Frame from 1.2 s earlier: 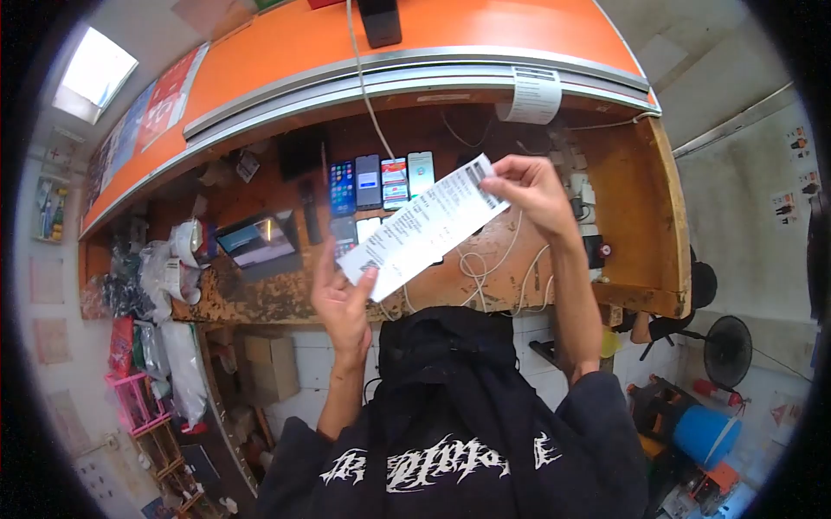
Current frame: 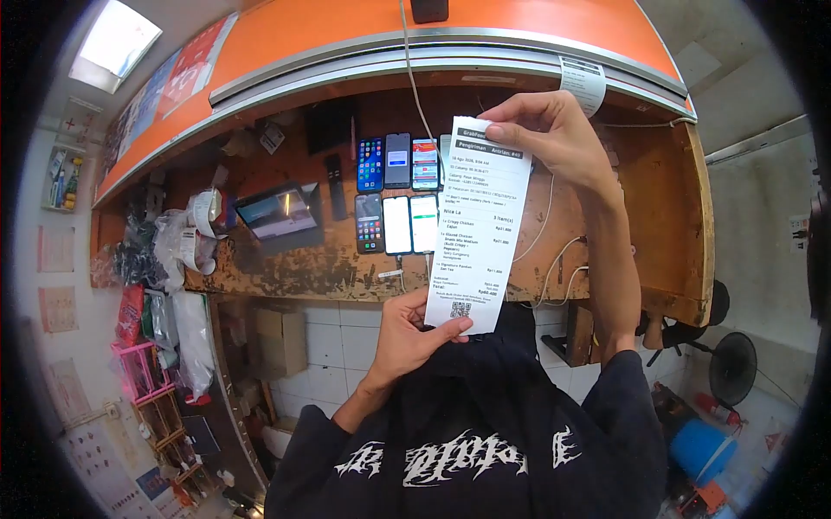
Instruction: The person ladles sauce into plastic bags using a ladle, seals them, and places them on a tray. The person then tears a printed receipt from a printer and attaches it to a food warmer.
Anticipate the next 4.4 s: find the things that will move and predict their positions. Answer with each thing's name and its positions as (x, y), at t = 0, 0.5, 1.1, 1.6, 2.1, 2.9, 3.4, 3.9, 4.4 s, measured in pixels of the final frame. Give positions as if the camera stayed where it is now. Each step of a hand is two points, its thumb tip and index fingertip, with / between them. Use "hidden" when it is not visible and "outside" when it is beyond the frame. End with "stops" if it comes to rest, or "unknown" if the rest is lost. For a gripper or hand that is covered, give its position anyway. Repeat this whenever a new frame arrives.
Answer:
white printed receipt: (478, 226) (476, 228) (476, 229) (473, 231) (473, 238) (438, 260) (336, 476) outside outside
left hand: (467, 321)/(467, 297) (475, 324)/(475, 306) (478, 327)/(477, 311) (477, 328)/(477, 316) (480, 335)/(481, 325) (470, 338)/(476, 344) (381, 490)/(409, 491) outside outside
right hand: (489, 135)/(480, 124) (477, 136)/(469, 127) (474, 135)/(467, 128) (470, 139)/(464, 131) (471, 149)/(464, 140) (414, 163)/(414, 162) (290, 465)/(287, 452) outside outside

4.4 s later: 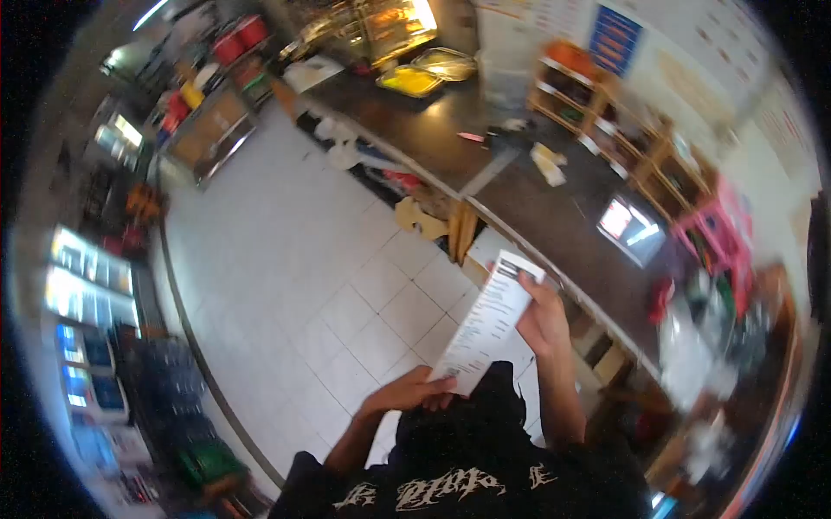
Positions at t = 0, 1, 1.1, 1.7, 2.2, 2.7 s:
white printed receipt: (488, 324) (304, 42) (298, 37) (288, 6) stops
left hand: (455, 376)/(448, 391) (299, 60)/(306, 67) (293, 51)/(299, 58) (279, 24)/(284, 27) (276, 16)/(277, 20) (280, 21)/(280, 27)
right hand: (521, 271)/(501, 257) (309, 24)/(309, 24) (305, 20)/(306, 21) outside stops

